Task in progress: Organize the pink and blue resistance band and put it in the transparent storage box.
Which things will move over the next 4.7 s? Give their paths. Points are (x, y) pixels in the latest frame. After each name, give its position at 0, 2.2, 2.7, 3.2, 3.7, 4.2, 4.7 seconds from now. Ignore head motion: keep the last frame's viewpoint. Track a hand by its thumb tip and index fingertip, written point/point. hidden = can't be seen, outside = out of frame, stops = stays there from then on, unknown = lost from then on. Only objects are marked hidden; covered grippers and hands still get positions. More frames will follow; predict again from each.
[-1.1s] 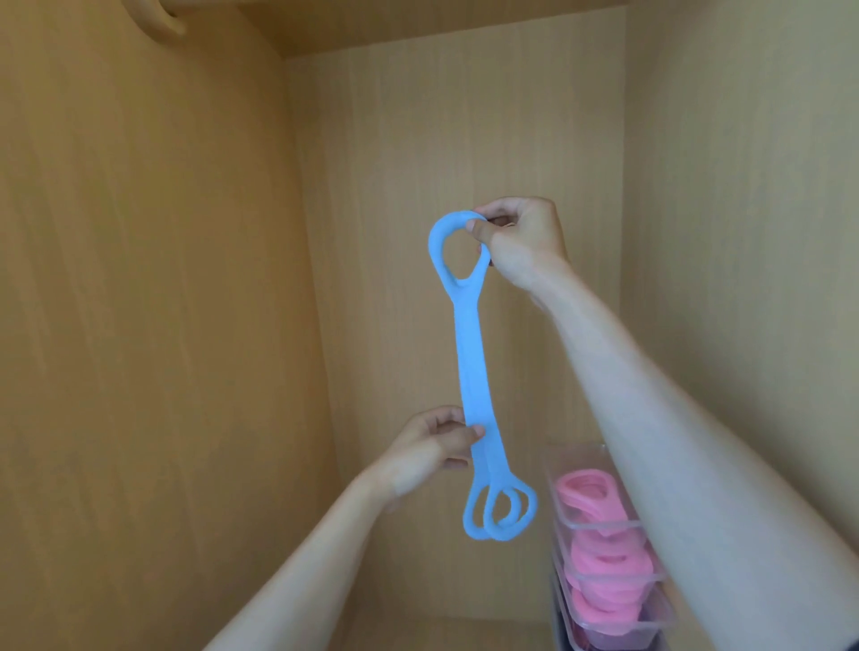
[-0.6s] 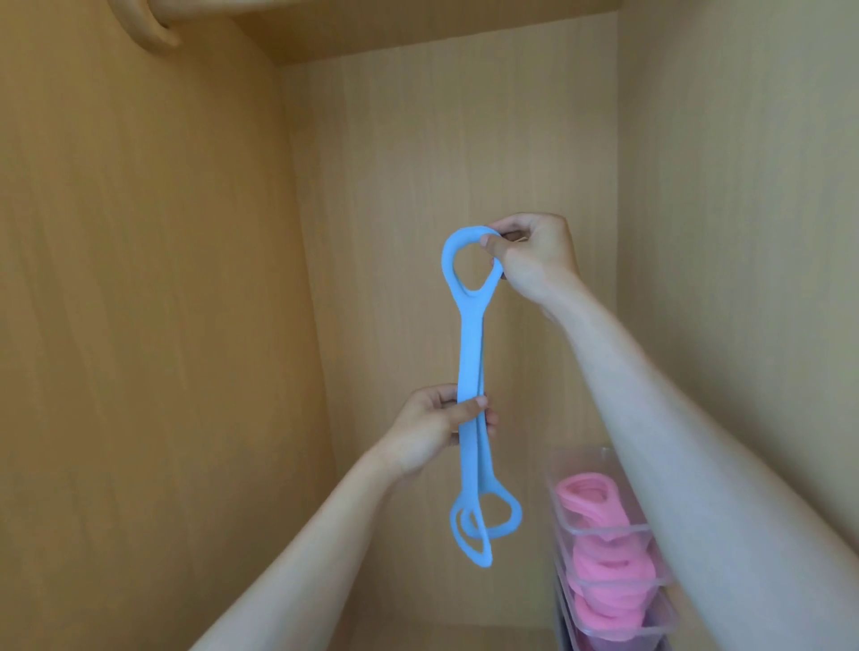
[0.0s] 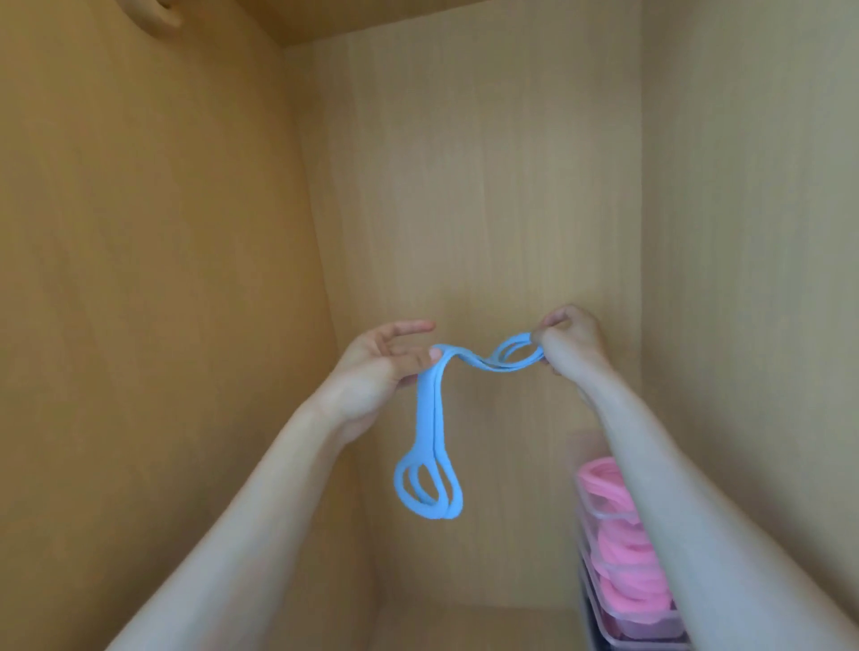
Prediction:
blue resistance band: (443, 369) hidden hidden (452, 525) (455, 532) (471, 557) (461, 592)

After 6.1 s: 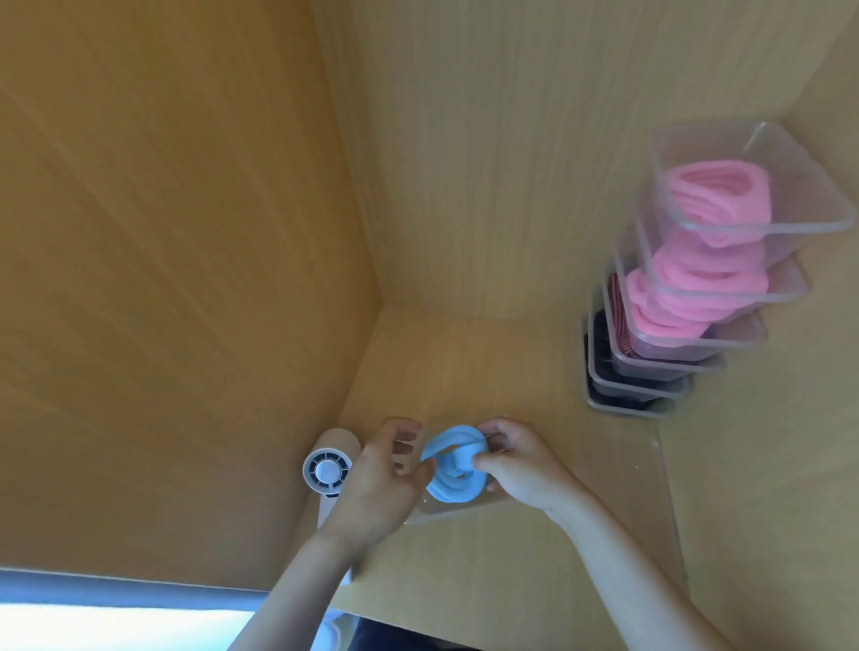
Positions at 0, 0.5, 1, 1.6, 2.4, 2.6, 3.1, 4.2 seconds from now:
transparent box lid: (631, 510) (631, 510) (631, 510) (640, 530) (441, 513) (445, 477) (437, 438) (468, 434)
left hand: (432, 457)/(424, 429) (440, 491)/(451, 461) (476, 495)/(495, 481) (520, 536)/(554, 538) (425, 458)/(429, 459) (418, 451)/(417, 461) (416, 464)/(380, 405) (452, 458)/(439, 407)
right hand: (475, 459)/(465, 443) (469, 465)/(481, 439) (581, 514)/(586, 517) (605, 621)/(598, 594) (592, 467)/(585, 473) (545, 434)/(551, 434) (505, 414)/(501, 408) (482, 449)/(495, 404)

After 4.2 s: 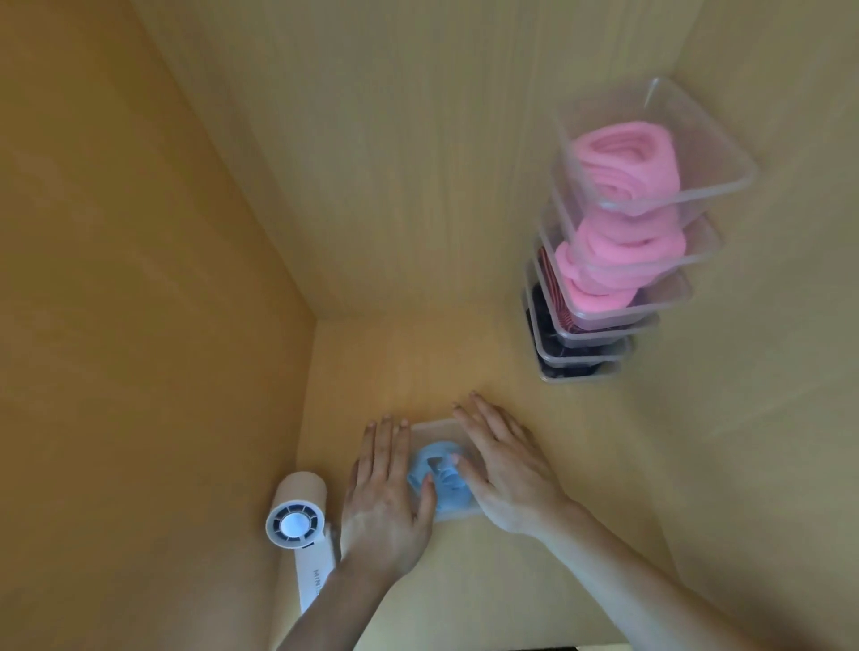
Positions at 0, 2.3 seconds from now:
blue resistance band: (442, 477) (680, 90)
transparent storage box: (440, 475) (665, 79)
transparent box lid: (440, 466) (704, 25)
left hand: (428, 472)/(403, 421) (620, 38)/outside
right hand: (455, 453)/(457, 403) (689, 172)/outside

